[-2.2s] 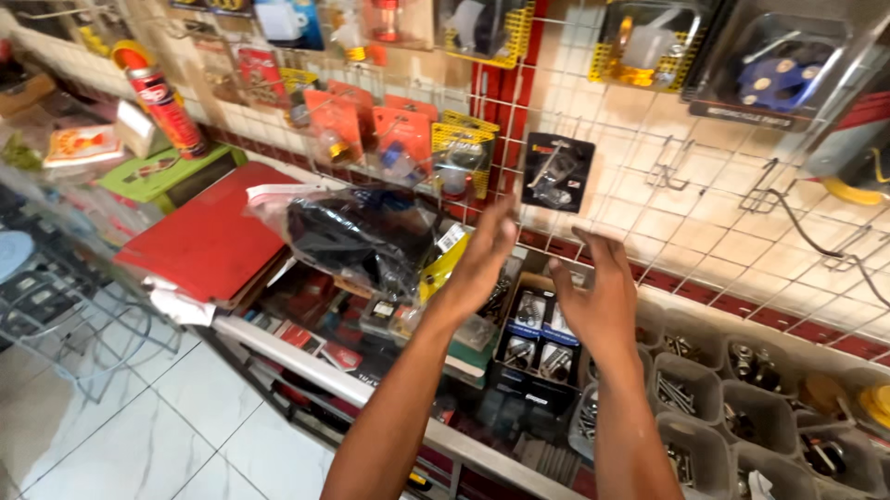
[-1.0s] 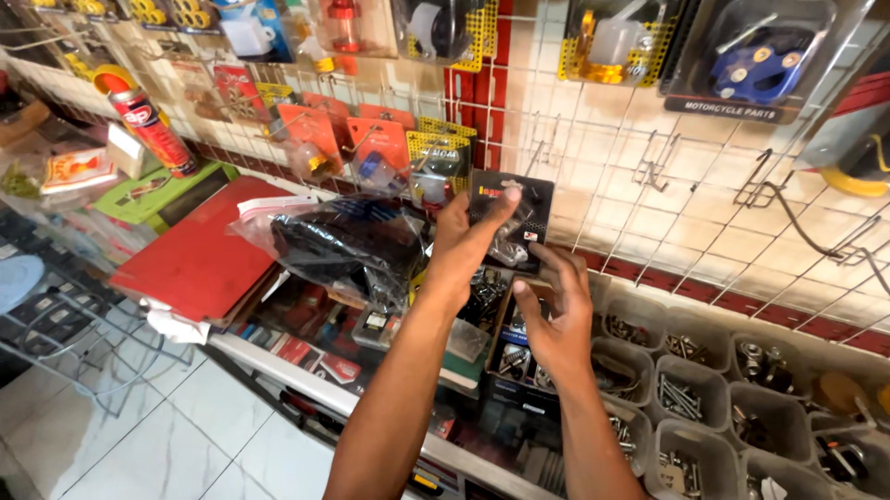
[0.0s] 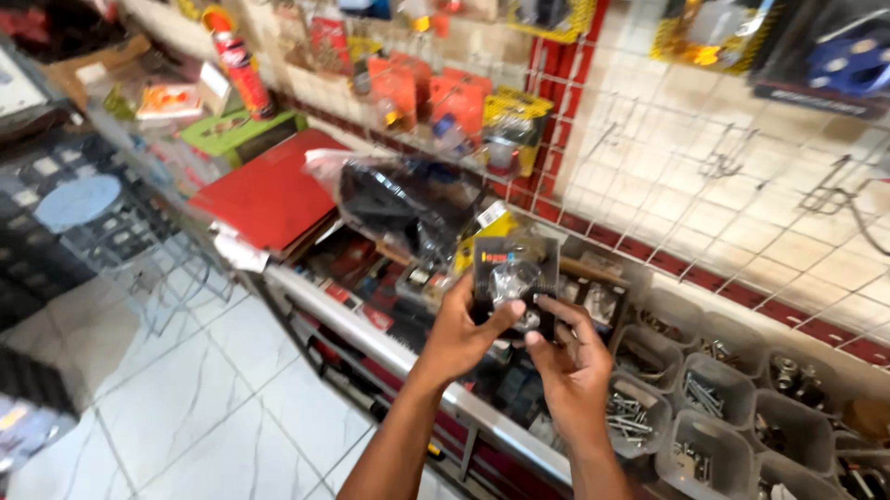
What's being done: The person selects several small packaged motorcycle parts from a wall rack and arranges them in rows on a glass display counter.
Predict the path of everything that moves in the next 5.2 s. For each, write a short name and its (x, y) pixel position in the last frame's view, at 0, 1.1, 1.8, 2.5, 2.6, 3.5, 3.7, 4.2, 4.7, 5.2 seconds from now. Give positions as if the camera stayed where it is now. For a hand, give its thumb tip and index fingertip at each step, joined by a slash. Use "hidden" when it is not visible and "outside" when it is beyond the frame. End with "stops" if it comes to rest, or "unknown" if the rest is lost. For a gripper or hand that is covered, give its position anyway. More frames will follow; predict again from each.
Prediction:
black blister pack with chrome part: (515, 283) outside outside hidden hidden hidden hidden hidden hidden hidden
left hand: (521, 304)/(516, 273) outside outside unknown
right hand: (529, 335)/(542, 301) outside outside unknown

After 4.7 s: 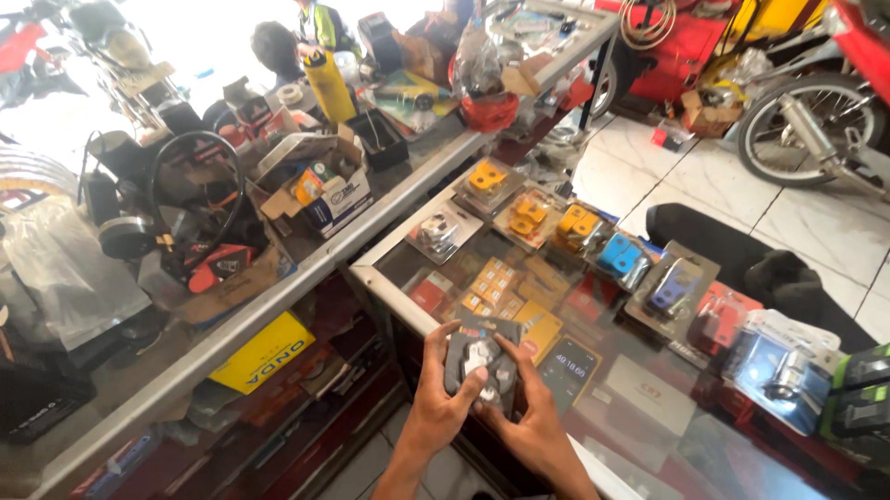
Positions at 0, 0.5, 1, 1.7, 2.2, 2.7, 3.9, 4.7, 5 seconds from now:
black blister pack with chrome part: (481, 362) (452, 293) (433, 233) (431, 209) (428, 207) (429, 204) (474, 250) hidden hidden
left hand: (485, 370)/(460, 319) (456, 336)/(455, 280) (435, 264)/(439, 228) (436, 238)/(434, 205) (437, 235)/(432, 203) (439, 238)/(432, 199) (585, 477)/(620, 458) outside unknown
right hand: (474, 406)/(494, 340) (457, 336)/(485, 285) (440, 275)/(475, 243) (439, 249)/(473, 226) (440, 251)/(470, 223) (435, 255)/(464, 224) outside/(621, 492) outside unknown

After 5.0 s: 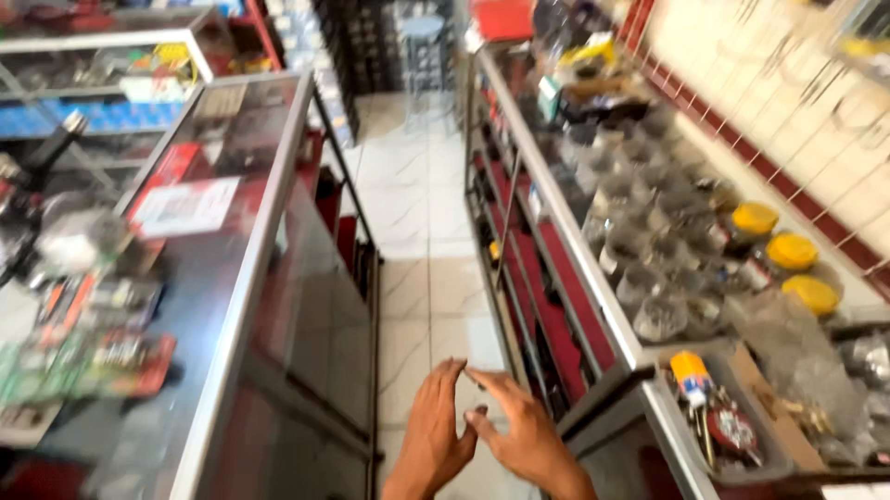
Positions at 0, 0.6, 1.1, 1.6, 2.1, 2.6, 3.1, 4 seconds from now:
left hand: (476, 413)/(459, 363) (433, 317)/(423, 283) (455, 255)/(449, 224) (502, 169)/(500, 139) (510, 140)/(511, 112) (509, 106)/(509, 82) (512, 68)/(515, 45) (554, 5)/outside
right hand: (468, 412)/(468, 365) (421, 312)/(425, 285) (447, 231)/(453, 219) (503, 157)/(509, 144) (513, 127)/(517, 121) (516, 98)/(522, 88) (524, 62)/(532, 56) (565, 11)/outside

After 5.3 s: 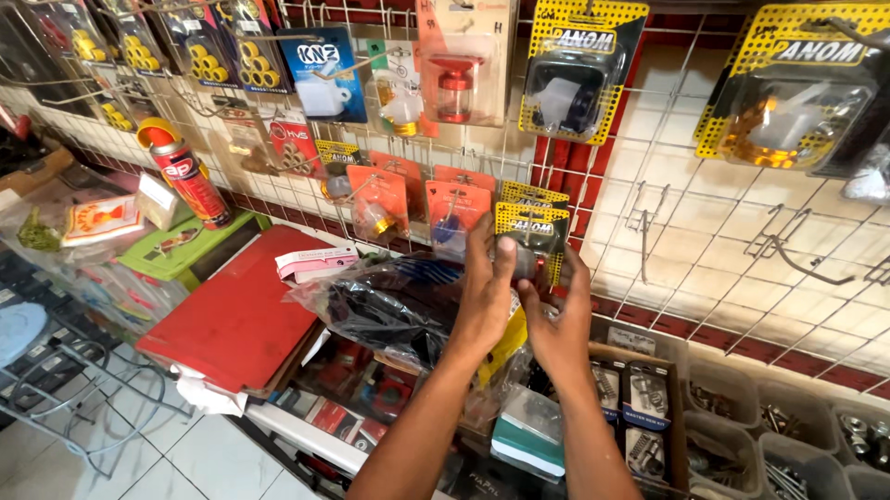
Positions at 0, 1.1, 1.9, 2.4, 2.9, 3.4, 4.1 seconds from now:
yellow ANOM blister pack with red and white part: (530, 244) (521, 301) (387, 492) outside outside hidden hidden
left hand: (506, 242)/(491, 211) (521, 304)/(515, 262) outside/(381, 499) outside outside unknown
right hand: (524, 284)/(563, 242) (523, 344)/(557, 290) outside/(413, 468) outside outside unknown

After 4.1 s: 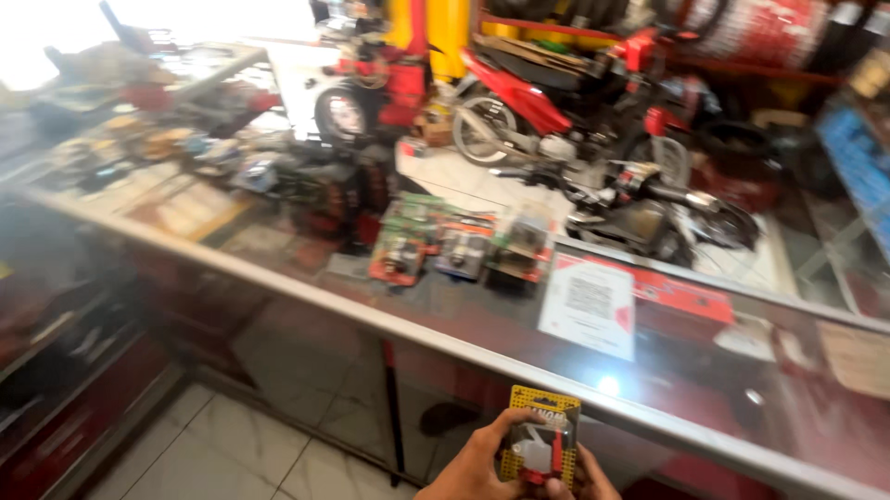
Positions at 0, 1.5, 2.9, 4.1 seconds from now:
yellow ANOM blister pack with red and white part: (540, 437) (126, 341) (89, 200) (86, 164)
left hand: (539, 485)/(543, 422) (65, 354)/(72, 319) (59, 197)/(54, 181) (61, 167)/(66, 147)
right hand: (553, 479)/(563, 438) (161, 360)/(177, 334) (102, 224)/(118, 188) (72, 177)/(108, 156)

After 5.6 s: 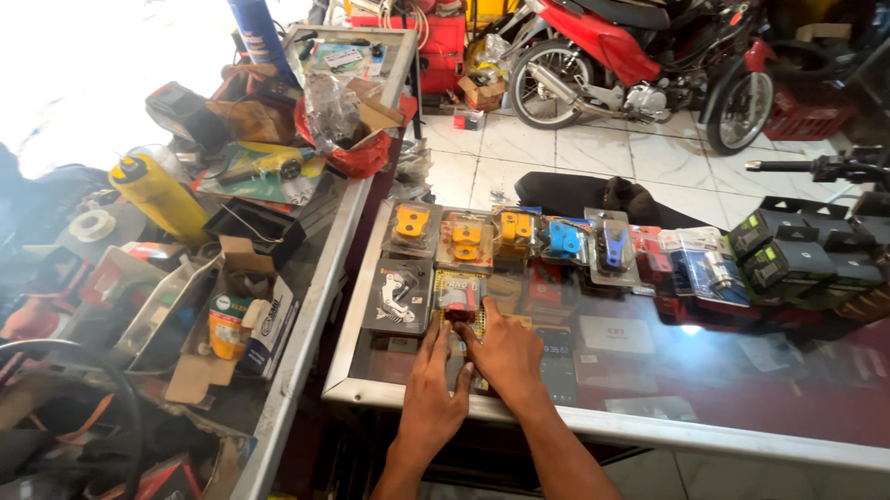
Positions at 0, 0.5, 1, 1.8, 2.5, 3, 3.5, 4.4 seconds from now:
left hand: (468, 366)/(446, 319) (469, 362)/(448, 324) (539, 378)/(531, 343) outside outside outside outside unknown
right hand: (453, 326)/(488, 301) (451, 330)/(483, 303) (552, 385)/(562, 356) outside outside outside outside unknown

